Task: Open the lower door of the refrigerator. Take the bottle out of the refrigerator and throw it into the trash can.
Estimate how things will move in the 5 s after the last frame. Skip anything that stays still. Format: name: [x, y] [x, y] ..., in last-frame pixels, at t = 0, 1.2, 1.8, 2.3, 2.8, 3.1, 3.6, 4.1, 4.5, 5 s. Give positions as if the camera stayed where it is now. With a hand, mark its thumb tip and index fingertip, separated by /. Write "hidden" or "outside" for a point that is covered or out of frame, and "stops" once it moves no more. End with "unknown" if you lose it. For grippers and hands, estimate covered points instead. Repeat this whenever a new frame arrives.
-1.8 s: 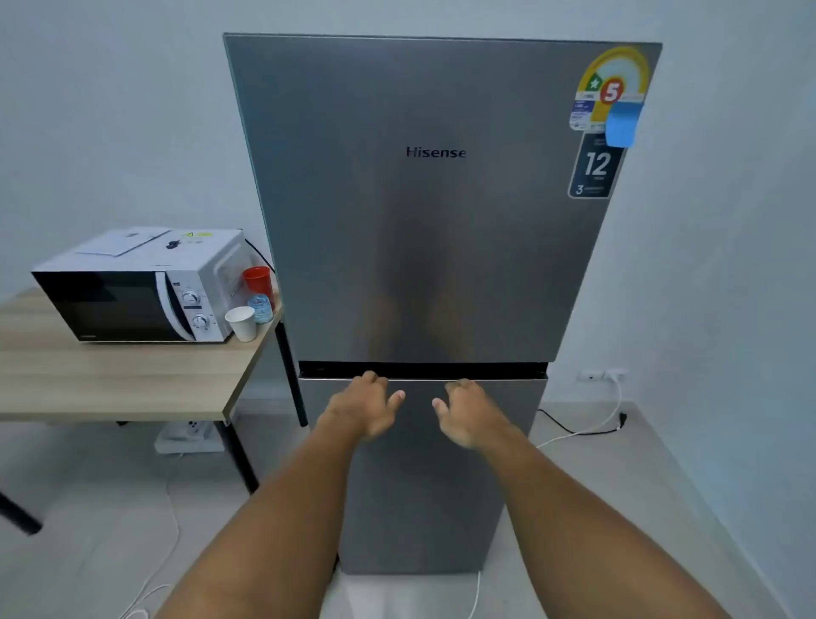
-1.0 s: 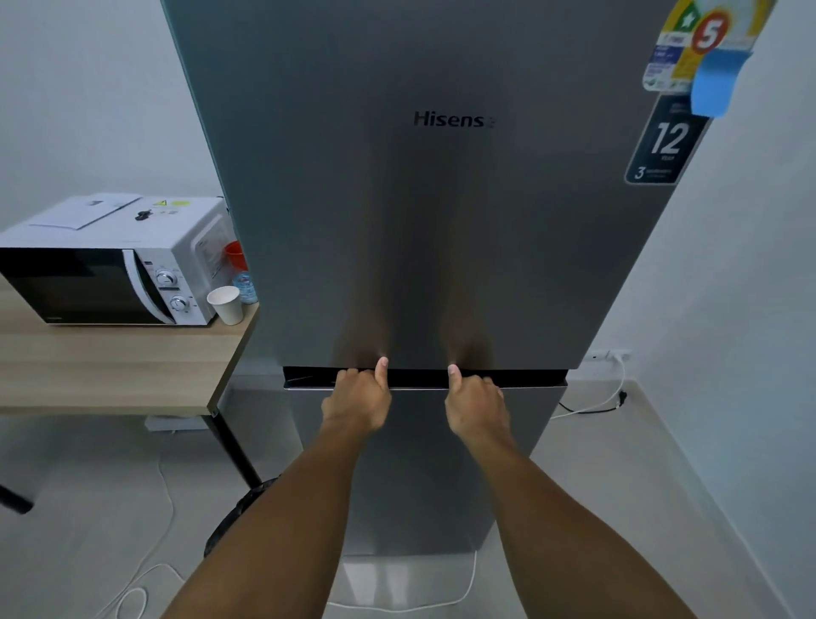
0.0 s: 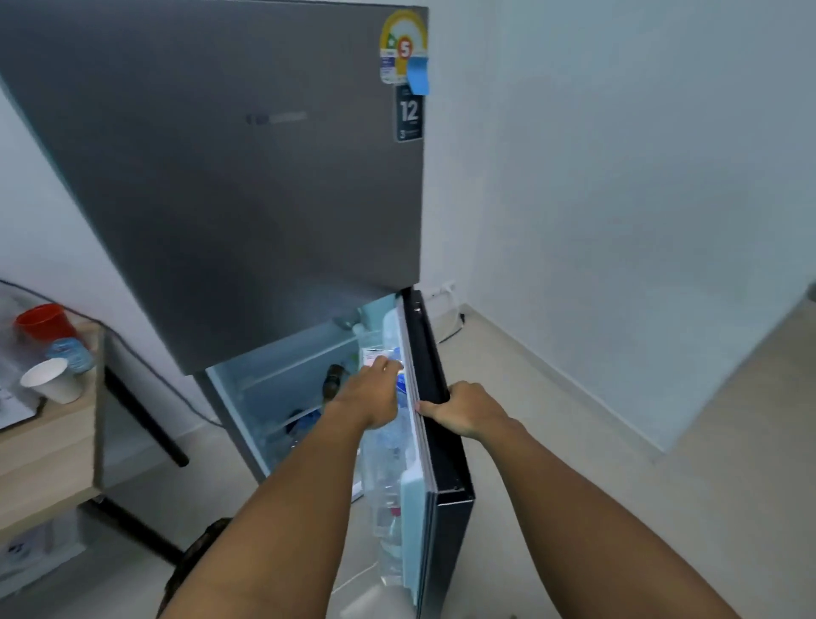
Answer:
lower refrigerator door: [427, 466] [488, 410] [494, 401] [501, 386] [492, 395] [427, 429] stops
left hand: [390, 395]/[400, 366] [521, 350]/[508, 326] [520, 350]/[507, 324] [501, 343]/[502, 313] [422, 334]/[416, 311] [338, 378]/[331, 367] [301, 470]/[293, 449] [306, 446]/[295, 436] [301, 434]/[297, 416] [296, 438]/[295, 421]
right hand: [414, 404]/[441, 408] [549, 345]/[564, 343] [552, 344]/[565, 349] [523, 325]/[530, 325] [439, 312]/[444, 305] [347, 356]/[346, 354] [310, 454]/[309, 454] [330, 432]/[336, 423] [331, 447]/[333, 439] [331, 452]/[334, 444]

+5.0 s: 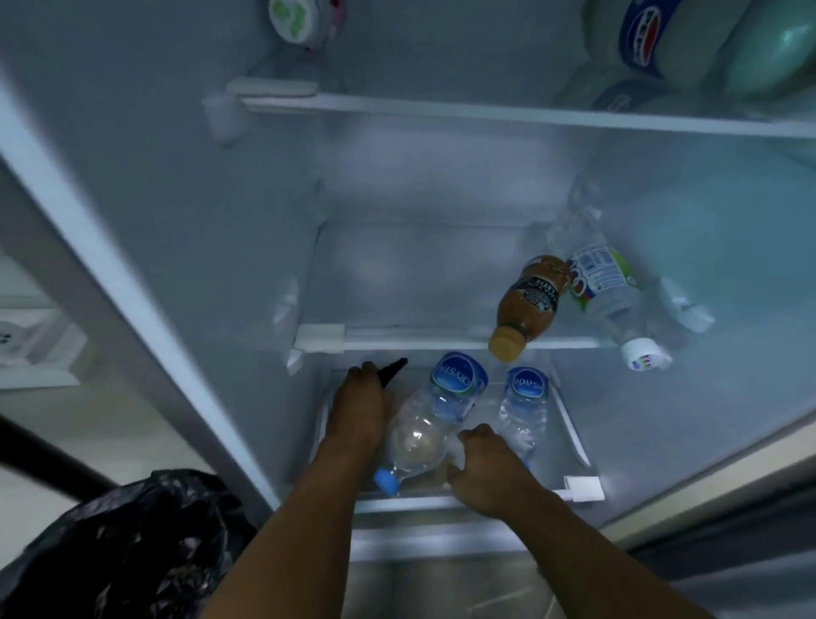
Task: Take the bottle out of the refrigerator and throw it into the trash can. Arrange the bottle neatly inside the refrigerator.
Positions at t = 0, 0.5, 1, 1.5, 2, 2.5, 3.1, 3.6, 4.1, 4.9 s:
small dark bottle: [386, 374] [356, 450] [156, 609] hidden hidden hidden hidden hidden hidden hidden
large water bottle with blue cap: [433, 415] [433, 415] [433, 415] [433, 415] [433, 415] [433, 415] [440, 414] [476, 570] hidden hidden
left hand: [383, 391]/[396, 354] [337, 466]/[344, 454] [123, 596]/[151, 597] [92, 614]/outside [133, 596]/[149, 583] [297, 561]/[308, 565] [412, 461]/[384, 446] [468, 467]/[467, 406] unknown
right hand: [448, 468]/[457, 450] [433, 494]/[438, 470] [398, 510]/[417, 495] [379, 510]/[404, 477] [388, 510]/[404, 477] [449, 515]/[471, 481] [502, 494]/[514, 458] [517, 602]/[561, 525] outside outside

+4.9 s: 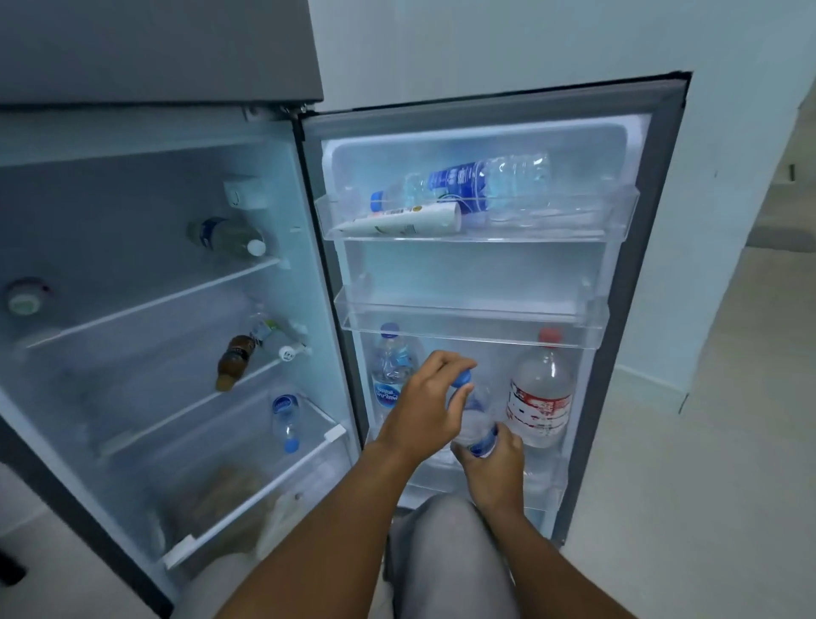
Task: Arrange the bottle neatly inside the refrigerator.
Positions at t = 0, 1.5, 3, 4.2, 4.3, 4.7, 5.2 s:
large water bottle with blue cap: [473, 421] [478, 396] hidden hidden hidden hidden hidden
small water bottle with dark blue cap: hidden [412, 391] [69, 287] [127, 271] stops
left hand: [470, 386]/[474, 363] [413, 357]/[407, 352] [88, 317]/[86, 279] [113, 309]/[75, 323] [113, 310]/[76, 323] [125, 318]/[77, 313] [125, 320]/[75, 307]
right hand: [452, 445]/[483, 428] [422, 431]/[449, 425] [197, 285]/[199, 273] [261, 430]/[271, 415] [268, 443]/[276, 424] [276, 447]/[274, 434] [258, 455]/[260, 446]

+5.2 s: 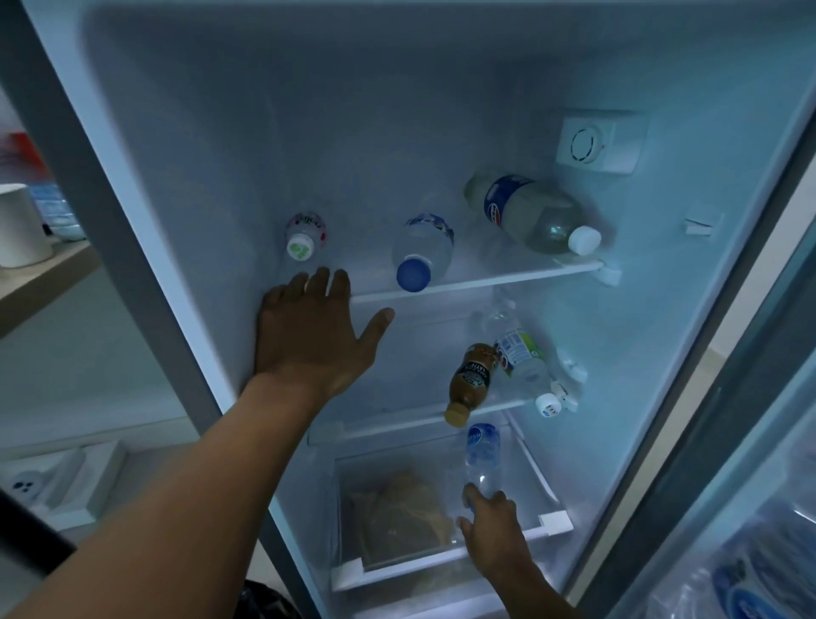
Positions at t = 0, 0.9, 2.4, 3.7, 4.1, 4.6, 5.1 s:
small water bottle with light blue cap: [482, 459] [509, 339] [441, 218] [430, 214] stops
clear bottle with green label and white cap: [523, 357] [523, 357] [523, 357] [514, 350] [526, 309] [543, 209] [480, 225]
left hand: [385, 310]/[338, 270] [375, 322]/[339, 264] [385, 327]/[345, 262] stops
right hand: [458, 510]/[462, 497] [591, 253]/[586, 252] [438, 256]/[433, 220] [515, 340]/[530, 337] [562, 234]/[573, 236] [589, 151]/[606, 166] [483, 258]/[502, 239]

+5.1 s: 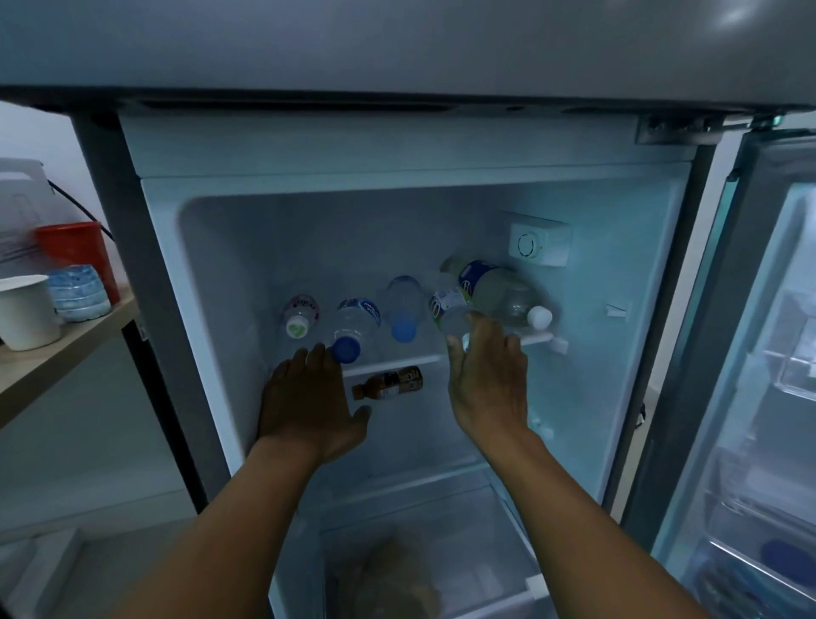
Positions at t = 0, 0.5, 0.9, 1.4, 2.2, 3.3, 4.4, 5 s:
clear bottle with green label and white cap: [450, 309] [434, 296] [455, 301] stops
small brown drink bottle: [390, 383] [390, 383] [390, 383] [386, 384] [390, 418] [389, 332] [373, 304] [366, 287]
left hand: [371, 399]/[335, 343] [373, 397]/[331, 337] [366, 401]/[331, 346] [364, 396]/[325, 354] [364, 397]/[325, 356] [364, 405]/[329, 341] [367, 406]/[317, 347] [367, 404]/[320, 341]
right hand: [454, 335]/[469, 318] [442, 319]/[452, 297] [440, 393]/[448, 372] [390, 419]/[384, 373] [398, 426]/[391, 403] [387, 353]/[384, 337] [404, 320]/[398, 328] [394, 310]/[386, 305]

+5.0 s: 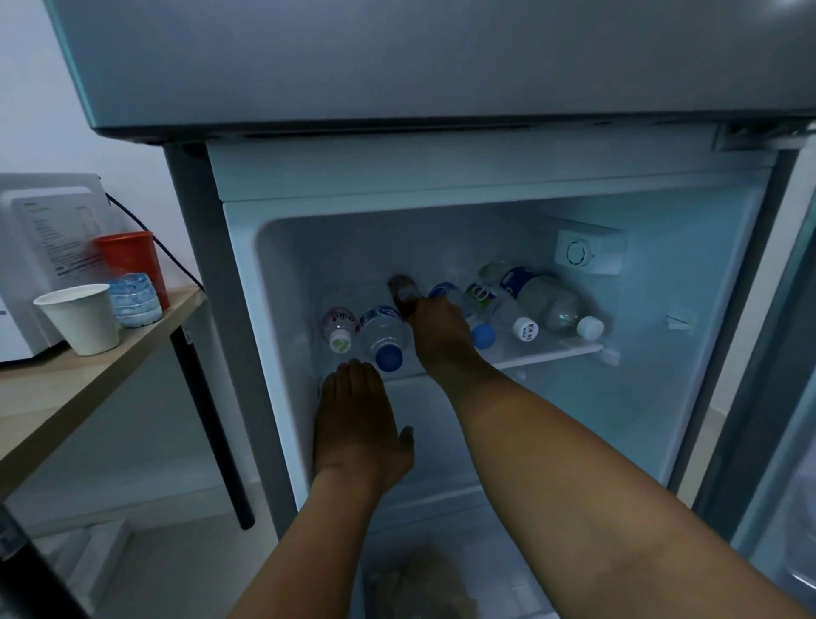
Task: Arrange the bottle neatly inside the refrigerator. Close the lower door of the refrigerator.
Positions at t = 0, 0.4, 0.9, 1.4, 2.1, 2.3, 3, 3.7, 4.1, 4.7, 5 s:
left hand: [414, 415]/[367, 351] [417, 419]/[368, 357] [415, 446]/[388, 360] [425, 441]/[396, 359] outside/[787, 600] outside outside outside outside outside unknown
right hand: [436, 319]/[427, 314] [459, 352]/[476, 310] [488, 371]/[535, 332] [539, 414]/[546, 397] outside outside outside outside unknown

